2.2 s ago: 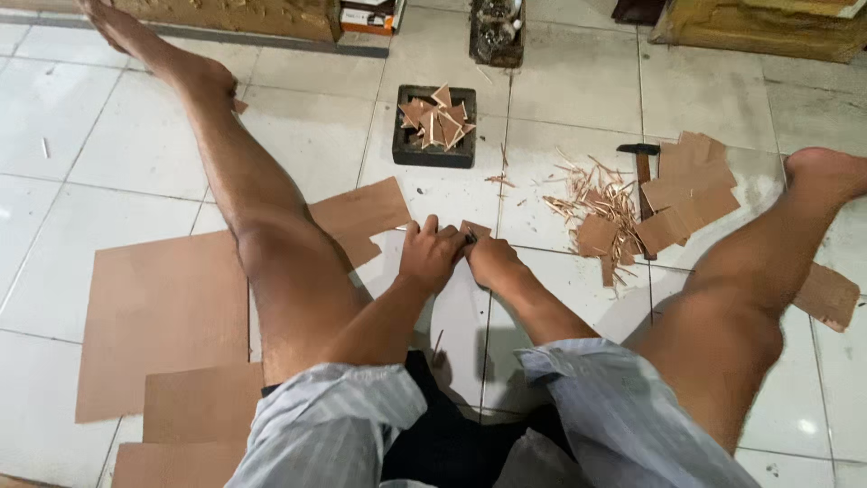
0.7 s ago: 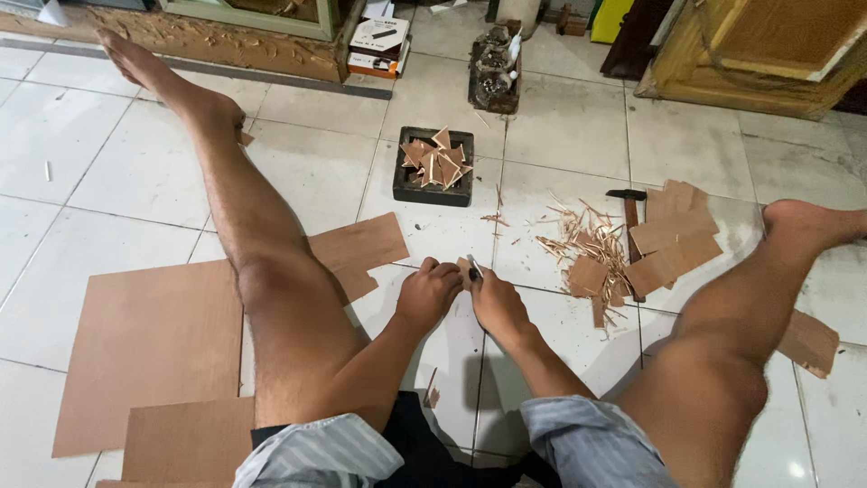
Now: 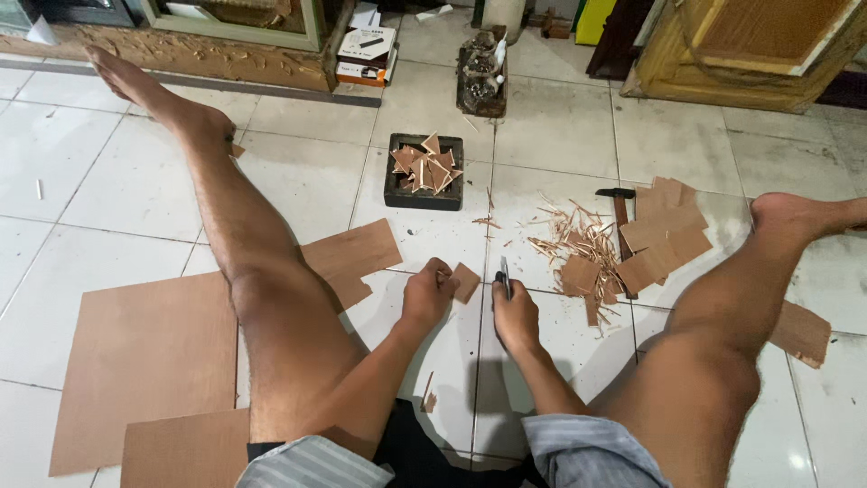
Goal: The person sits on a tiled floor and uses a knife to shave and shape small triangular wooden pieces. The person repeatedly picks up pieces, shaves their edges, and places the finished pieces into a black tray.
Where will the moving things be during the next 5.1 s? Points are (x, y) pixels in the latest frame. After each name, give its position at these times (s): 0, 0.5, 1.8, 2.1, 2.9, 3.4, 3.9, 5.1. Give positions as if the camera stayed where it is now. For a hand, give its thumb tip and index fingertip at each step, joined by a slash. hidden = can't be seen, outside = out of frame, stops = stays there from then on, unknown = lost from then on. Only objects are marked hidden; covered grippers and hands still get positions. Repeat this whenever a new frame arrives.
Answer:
utility knife with black knob: (504, 278) (467, 275) (463, 291) (468, 310) (488, 284) (468, 283) stops
left hand: (455, 284)/(447, 277) (446, 291)/(446, 288) (453, 286)/(442, 286) (454, 286)/(443, 282) (450, 278)/(459, 272) (460, 294)/(455, 296) (463, 297)/(459, 291) (460, 295)/(451, 291)
right hand: (500, 282)/(500, 286) (469, 287)/(472, 289) (470, 297)/(475, 302) (476, 326)/(481, 329) (488, 295)/(486, 302) (472, 289)/(478, 287) (460, 281)/(466, 276) (464, 289)/(470, 283)

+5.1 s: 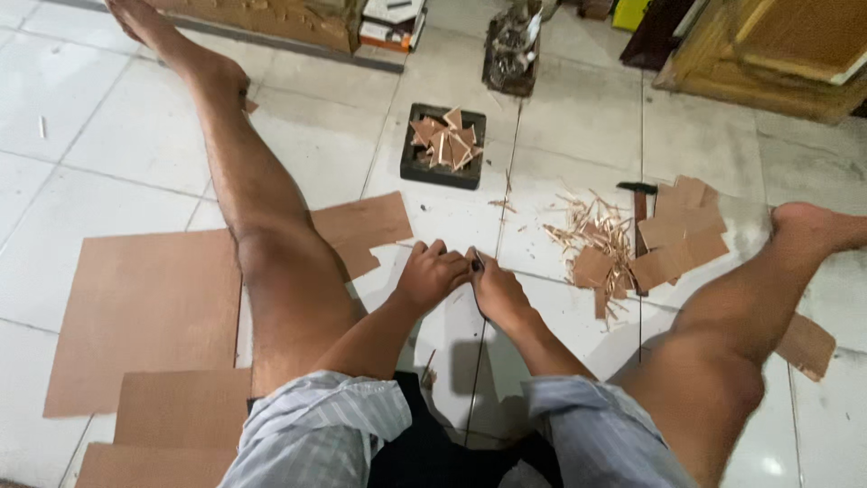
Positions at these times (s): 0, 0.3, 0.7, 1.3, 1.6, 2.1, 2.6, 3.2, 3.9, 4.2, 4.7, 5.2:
utility knife with black knob: (475, 263) (476, 263) (479, 270) (515, 296) (526, 259) (549, 261) (531, 275) (499, 294) (484, 311) (487, 311) (485, 311) (480, 306)
small triangular plywood piece: (470, 255) (471, 254) (477, 258) (482, 266) (491, 264) (474, 264) (490, 274) (469, 287) stops
small triangular plywood piece: hidden hidden hidden hidden (505, 262) (519, 270) (513, 278) (534, 292) stops
left hand: (470, 274)/(461, 269) (470, 274)/(463, 271) (472, 275)/(465, 268) (477, 266)/(473, 257) (481, 248)/(487, 254) (474, 262)/(472, 256) (483, 277)/(482, 270) (471, 273)/(472, 296) (460, 281)/(457, 296) stops
right hand: (475, 269)/(481, 263) (471, 265)/(482, 260) (476, 278)/(487, 283) (495, 303)/(499, 310) (507, 269)/(515, 263) (526, 272)/(527, 271) (515, 265)/(509, 272) (505, 288)/(501, 303) (490, 313)/(492, 330) (492, 313)/(494, 329) (490, 310)/(495, 336) (486, 304)/(493, 331)

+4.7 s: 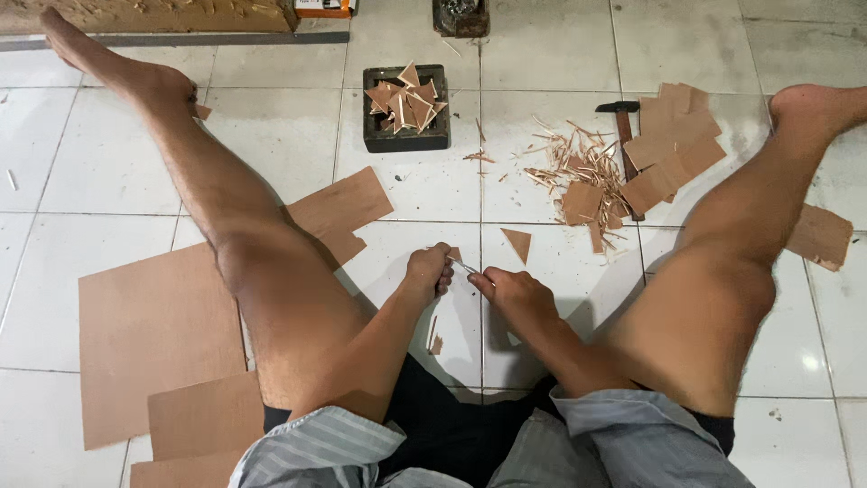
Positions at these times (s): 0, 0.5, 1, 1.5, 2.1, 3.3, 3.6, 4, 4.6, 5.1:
utility knife with black knob: (471, 271) (467, 267) (464, 256) (499, 238) (472, 258) (477, 263) (477, 264) (476, 257) (493, 232) (504, 238)
small triangular plywood piece: (454, 255) (454, 256) (452, 255) (466, 250) (457, 246) (466, 248) (465, 247) (465, 245) (471, 249) (472, 238)
left hand: (448, 249)/(448, 262) (452, 249)/(452, 262) (449, 248)/(451, 261) (464, 227)/(461, 252) (452, 241)/(459, 256) (462, 241)/(473, 252) (462, 243)/(474, 253) (459, 243)/(467, 253) (464, 242)/(468, 257) (469, 226)/(462, 247)
right hand: (475, 269)/(488, 293) (471, 263)/(486, 289) (468, 254)/(481, 284) (480, 249)/(484, 258) (481, 258)/(487, 278) (481, 264)/(492, 283) (479, 261)/(491, 286) (478, 254)/(488, 276) (490, 225)/(485, 252) (489, 220)/(488, 235)

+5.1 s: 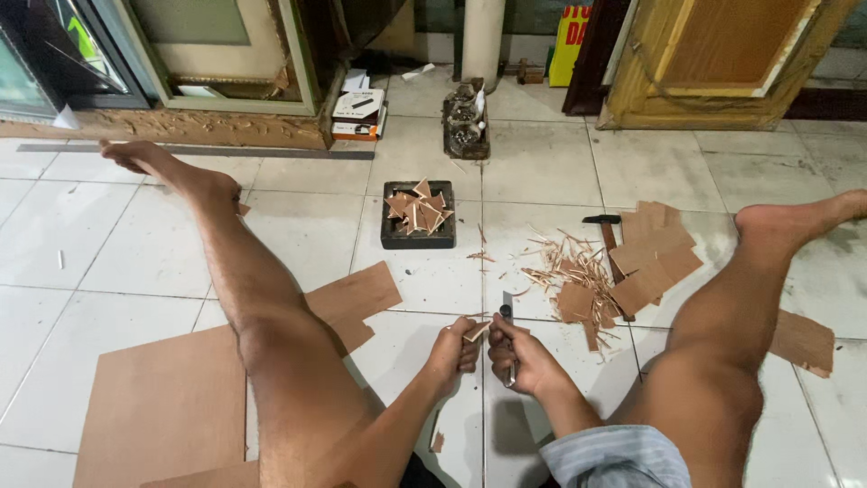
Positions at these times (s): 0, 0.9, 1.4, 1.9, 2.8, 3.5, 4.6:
utility knife with black knob: (508, 332) (482, 258) (549, 309) (525, 319) (478, 350) stops
small triangular plywood piece: (478, 331) (445, 241) (424, 213) hidden hidden hidden hidden
small triangular plywood piece: (522, 335) (522, 335) (522, 335) (513, 335) (459, 333) stops
left hand: (476, 320)/(469, 339) (424, 301)/(443, 329) (433, 307)/(452, 329) (459, 311)/(465, 326) (450, 331)/(447, 344) (454, 326)/(458, 344) (455, 331)/(465, 346)
right hand: (493, 315)/(493, 329) (461, 243)/(460, 256) (534, 313)/(535, 329) (505, 325)/(521, 335) (474, 349)/(489, 373) stops

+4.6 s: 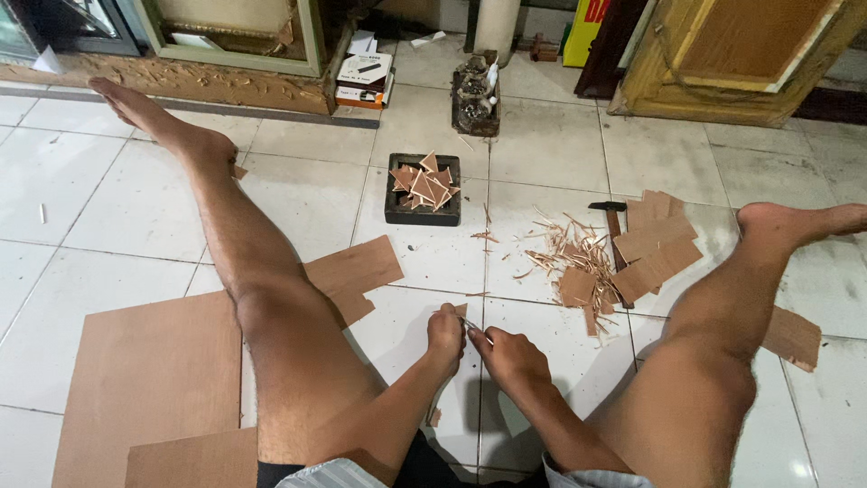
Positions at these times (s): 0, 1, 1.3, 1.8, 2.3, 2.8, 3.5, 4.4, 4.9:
utility knife with black knob: (474, 328) (475, 327) (472, 327) (472, 320) (472, 310) (478, 294) (526, 311) (482, 314) (479, 331)
left hand: (455, 309)/(465, 324) (448, 312)/(453, 323) (447, 309)/(457, 318) (450, 304)/(459, 316) (449, 301)/(461, 313) (450, 305)/(461, 318) (480, 310)/(474, 306) (463, 308)/(463, 322) (455, 306)/(459, 322)
right hand: (476, 330)/(487, 346) (475, 329)/(491, 351) (471, 328)/(483, 352) (468, 316)/(483, 337) (467, 306)/(482, 327) (478, 294)/(490, 318) (513, 296)/(506, 312) (487, 315)/(486, 332) (482, 333)/(489, 348)

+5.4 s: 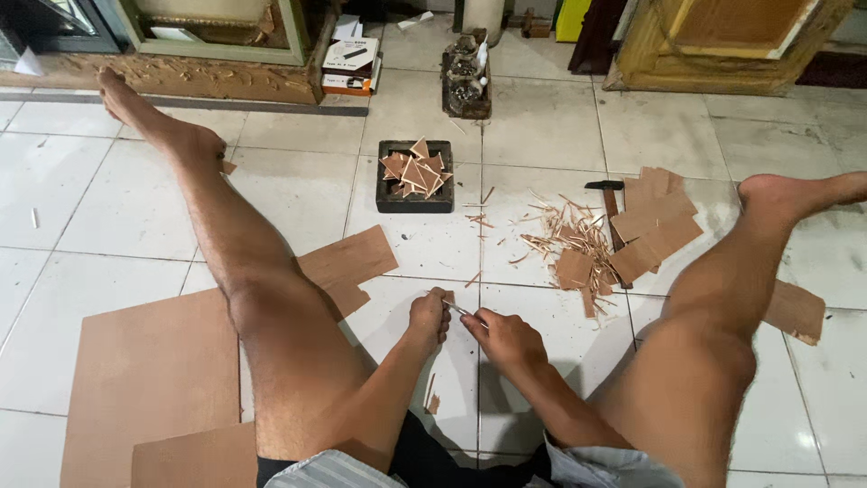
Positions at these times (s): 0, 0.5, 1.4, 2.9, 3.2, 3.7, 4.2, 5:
utility knife with black knob: (467, 314) (465, 319) (458, 306) (471, 236) (462, 207) (592, 261) (560, 263) (552, 251)
small triangular plywood piece: (448, 297) (446, 298) (446, 303) (445, 227) (419, 170) hidden hidden hidden
small square plywood piece: (573, 268) (573, 268) (573, 268) (573, 268) (573, 268) (573, 271) (528, 275) (454, 282)
left hand: (446, 293)/(446, 307) (442, 295)/(446, 307) (444, 297)/(447, 310) (408, 267)/(432, 293) (396, 268)/(426, 289) (412, 269)/(439, 294) (478, 282)/(466, 275) (442, 292)/(434, 281)
right hand: (468, 315)/(477, 330) (463, 316)/(472, 333) (458, 304)/(467, 326) (449, 238)/(449, 251) (441, 212)/(442, 224) (573, 278)/(592, 276) (530, 269)/(550, 265) (560, 228)/(548, 246)

